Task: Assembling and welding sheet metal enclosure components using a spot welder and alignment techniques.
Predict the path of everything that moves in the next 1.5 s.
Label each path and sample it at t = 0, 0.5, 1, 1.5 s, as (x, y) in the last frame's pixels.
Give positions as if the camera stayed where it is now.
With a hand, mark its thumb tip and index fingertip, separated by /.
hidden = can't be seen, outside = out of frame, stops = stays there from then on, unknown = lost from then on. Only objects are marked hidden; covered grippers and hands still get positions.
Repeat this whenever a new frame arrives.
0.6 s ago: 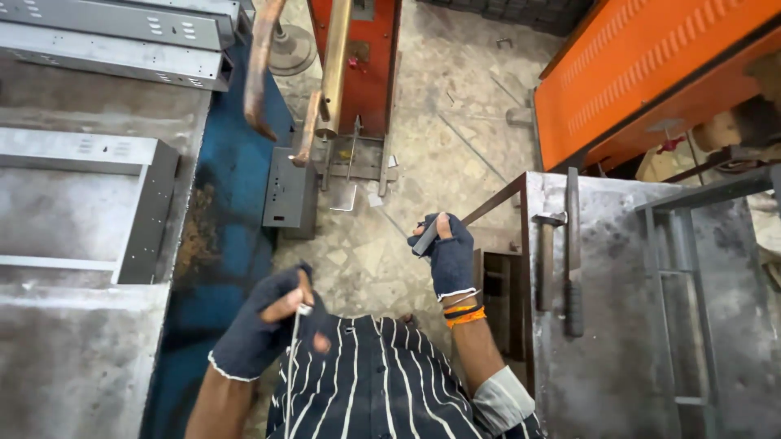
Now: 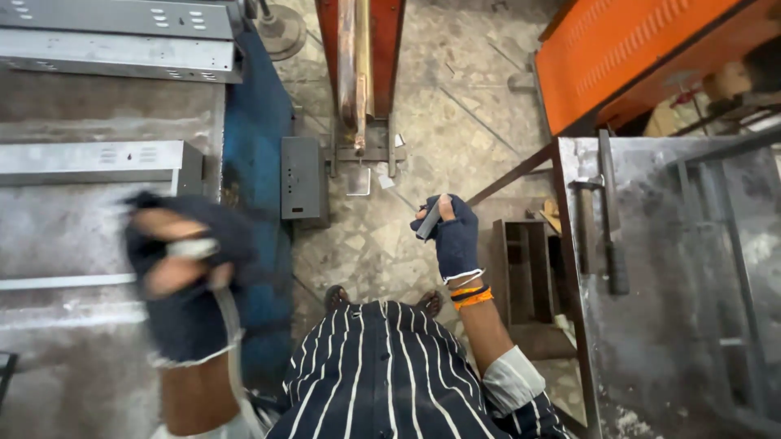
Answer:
small gray metal bracket: (428, 221) (428, 229) (403, 227) (392, 238)
left hand: (236, 226)/(230, 226) (304, 155)/(295, 155) (294, 128)/(282, 131) (217, 168)/(200, 171)
right hand: (447, 197)/(431, 204) (446, 206)/(428, 212) (417, 204)/(401, 212) (404, 216)/(393, 219)

